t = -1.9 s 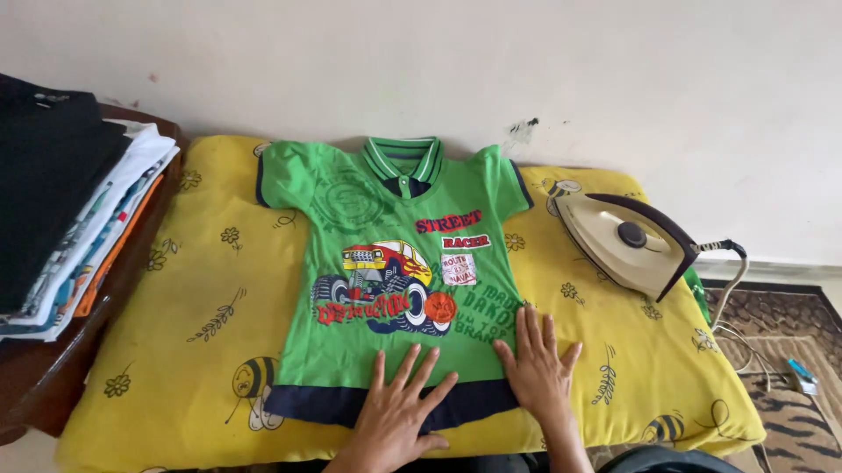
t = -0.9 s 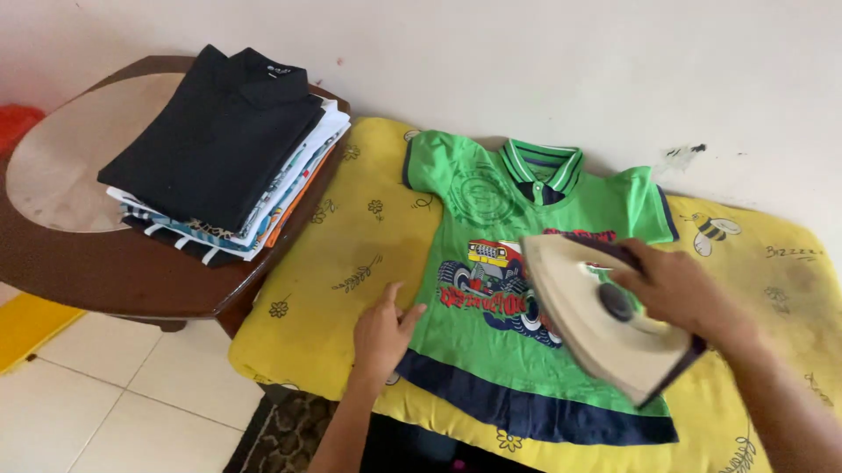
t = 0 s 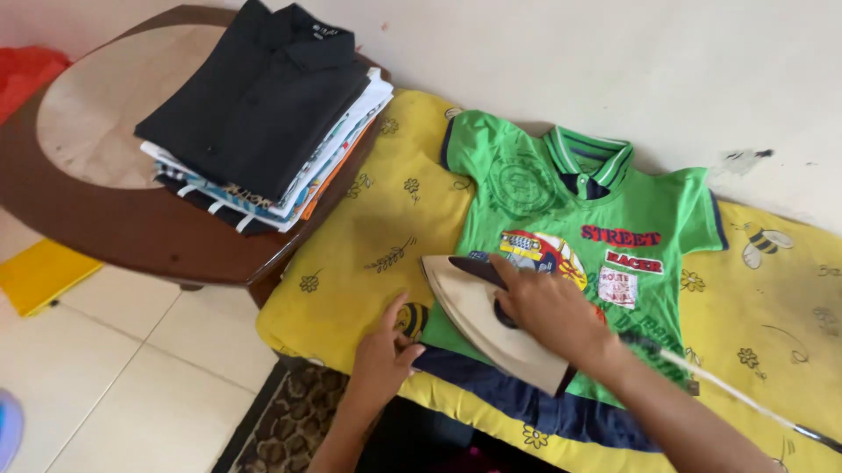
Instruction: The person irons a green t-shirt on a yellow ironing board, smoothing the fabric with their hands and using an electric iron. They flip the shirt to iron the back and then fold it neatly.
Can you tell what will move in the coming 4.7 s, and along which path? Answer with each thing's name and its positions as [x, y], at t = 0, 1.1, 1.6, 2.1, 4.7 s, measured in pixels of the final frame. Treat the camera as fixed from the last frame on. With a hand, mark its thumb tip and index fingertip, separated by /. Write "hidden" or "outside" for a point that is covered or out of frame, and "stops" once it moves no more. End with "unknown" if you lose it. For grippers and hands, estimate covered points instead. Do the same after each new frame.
green printed polo t-shirt: [572, 282] [572, 282] [572, 282] [572, 282] [673, 337]
cream and purple electric iron: [507, 322] [627, 387] outside [706, 339] outside
left hand: [422, 347]/[406, 292] [579, 390]/[582, 375] [618, 453]/[634, 421] outside/[631, 432] [656, 205]/[684, 204]
right hand: [497, 295]/[496, 255] [593, 380]/[621, 347] [724, 466]/[755, 467] [725, 292]/[727, 269] [706, 405]/[696, 414]

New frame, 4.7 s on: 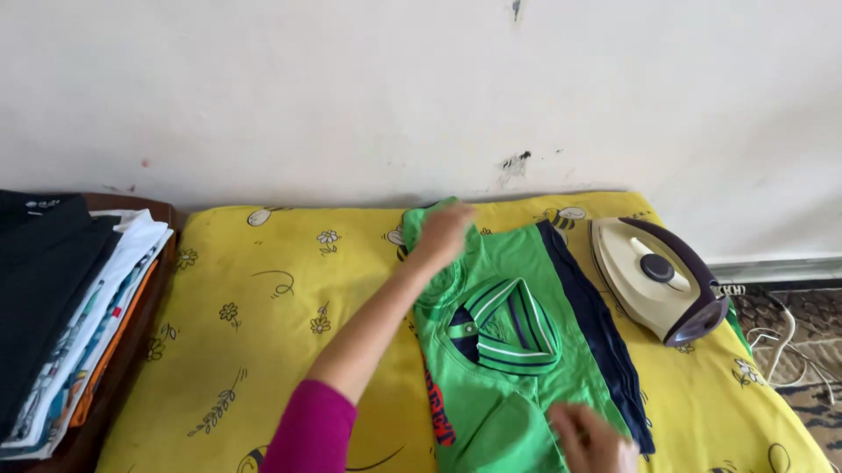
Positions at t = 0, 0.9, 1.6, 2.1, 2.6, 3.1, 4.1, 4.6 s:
green printed polo t-shirt: [520, 342] [463, 348] [445, 347] [441, 341] [443, 340] [441, 348] [451, 351] [443, 343]
left hand: [454, 232]/[475, 222] [301, 267]/[318, 275] [247, 339]/[246, 349] [290, 384]/[284, 381] [280, 377]/[263, 357] [347, 340]/[349, 337] [405, 246]/[405, 249] [431, 255]/[428, 247]
right hand: [555, 402]/[556, 413] outside [368, 350]/[359, 343] [289, 308]/[281, 320] [275, 311]/[284, 302] [322, 260]/[310, 262] [530, 234]/[543, 234] [486, 244]/[489, 228]

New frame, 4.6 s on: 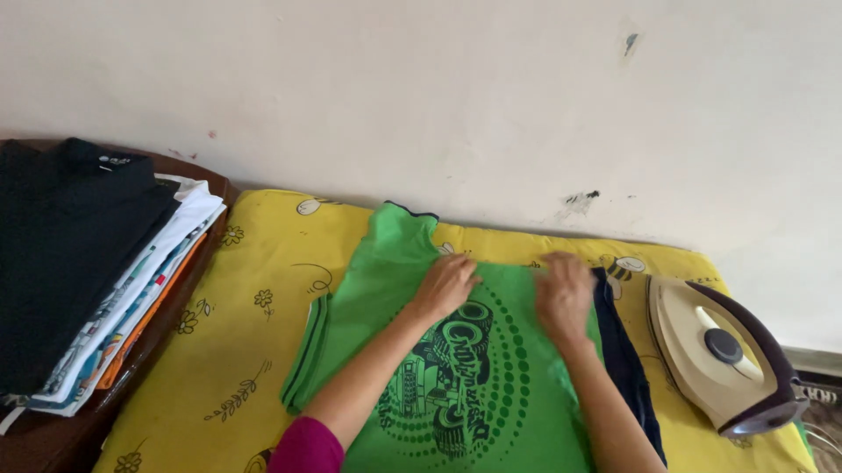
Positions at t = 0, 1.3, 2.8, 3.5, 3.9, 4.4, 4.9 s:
cream and purple electric iron: [721, 355] [721, 355] [721, 355] [468, 308] [355, 332] [352, 307] [406, 316]
left hand: [474, 277]/[472, 268] outside/[449, 416] outside [280, 376]/[274, 351] [282, 383]/[260, 344] [283, 382]/[254, 340] [363, 402]/[339, 353]
right hand: [535, 277]/[541, 261] outside/[632, 453] [698, 363]/[746, 337] [441, 286]/[473, 255] [313, 329]/[344, 301] [309, 303]/[345, 280] [358, 301]/[399, 280]

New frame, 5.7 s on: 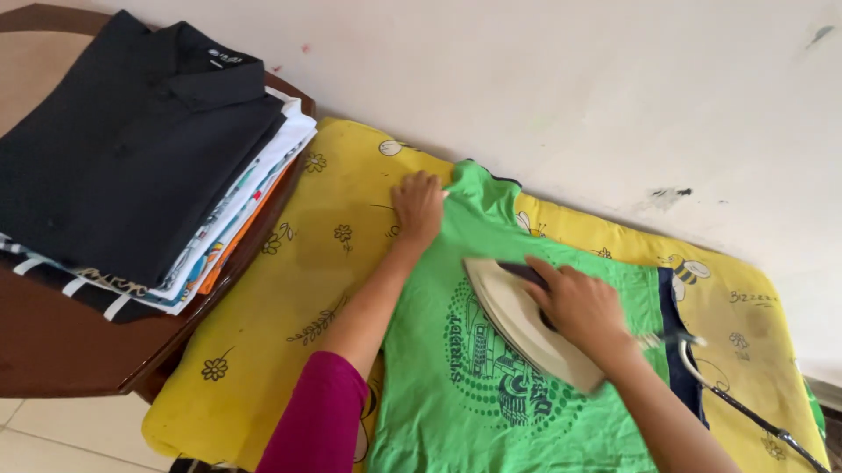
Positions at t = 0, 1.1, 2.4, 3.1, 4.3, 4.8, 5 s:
green printed polo t-shirt: [526, 352] [526, 352] [526, 352] [526, 352] [510, 344] [521, 355] [521, 355]
cream and purple electric iron: [539, 322] [501, 325] [491, 421] [544, 369] [558, 366] [551, 362] [558, 425]
left hand: [445, 195]/[435, 187] [385, 408]/[362, 370] [373, 445]/[319, 403] outside/[340, 428] outside outside outside
right hand: [523, 281]/[528, 263] [473, 288]/[499, 280] [456, 434]/[482, 403] [522, 377]/[530, 341] outside [543, 379]/[562, 342] [560, 447]/[580, 419]

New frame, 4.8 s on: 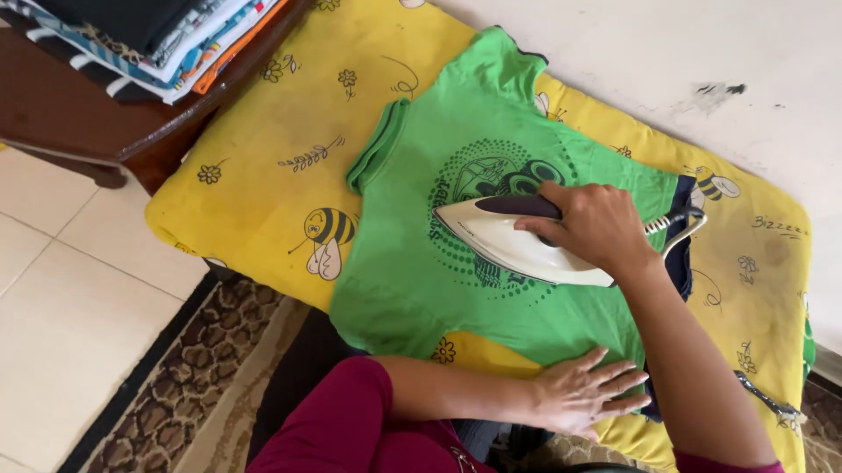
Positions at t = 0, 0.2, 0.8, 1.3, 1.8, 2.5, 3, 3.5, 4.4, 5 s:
cream and purple electric iron: [539, 239] [531, 295] [474, 291] [492, 291] [595, 367] [558, 216] [576, 307] [572, 223] [573, 156] [591, 304]
left hand: [600, 440]/[648, 392] [617, 422]/[644, 396] [627, 467]/[658, 436] [610, 443]/[636, 419] outside [486, 397]/[519, 348] [517, 193]/[521, 202] [533, 98]/[528, 98] [539, 97]/[537, 79] [595, 150]/[605, 144]
right hand: [519, 228]/[550, 201] [520, 287]/[548, 272] [463, 286]/[505, 279] [489, 270]/[528, 272] [595, 368]/[629, 370] [553, 184]/[594, 191] [583, 279]/[589, 246] [589, 170]/[580, 145] [582, 99]/[581, 76] [689, 165]/[702, 175]

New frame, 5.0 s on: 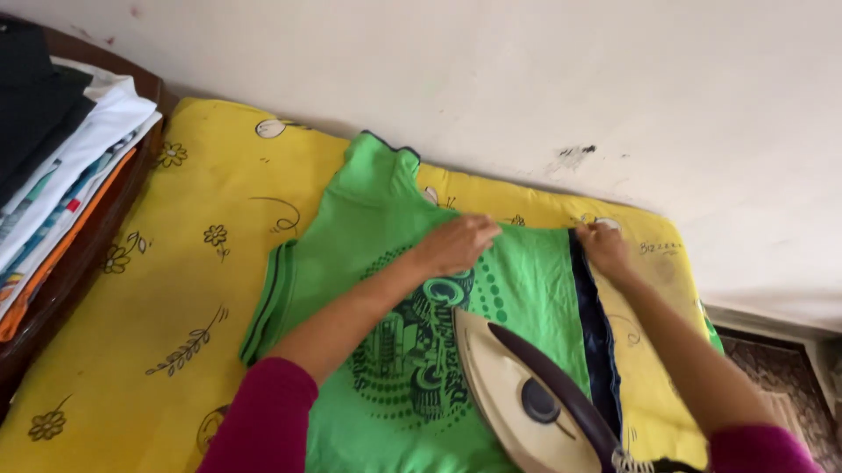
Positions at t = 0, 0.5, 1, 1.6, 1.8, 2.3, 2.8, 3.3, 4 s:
cream and purple electric iron: [533, 401] [533, 401] [550, 388] [562, 392] [567, 331] [585, 357] [609, 286] [656, 375] outside
left hand: [488, 241]/[495, 231] [493, 255]/[502, 228] [493, 257]/[498, 225] [493, 260]/[494, 230] [494, 261]/[495, 228] [492, 258]/[494, 229] [490, 255]/[495, 228] [494, 259]/[497, 224] [585, 329]/[609, 332]
right hand: [572, 229]/[585, 231] [570, 223]/[585, 214] [564, 358]/[559, 313] [577, 359]/[571, 315] [582, 302]/[580, 267] [597, 324]/[594, 286] [629, 258]/[626, 228] [686, 347]/[674, 311] outside/[659, 427]

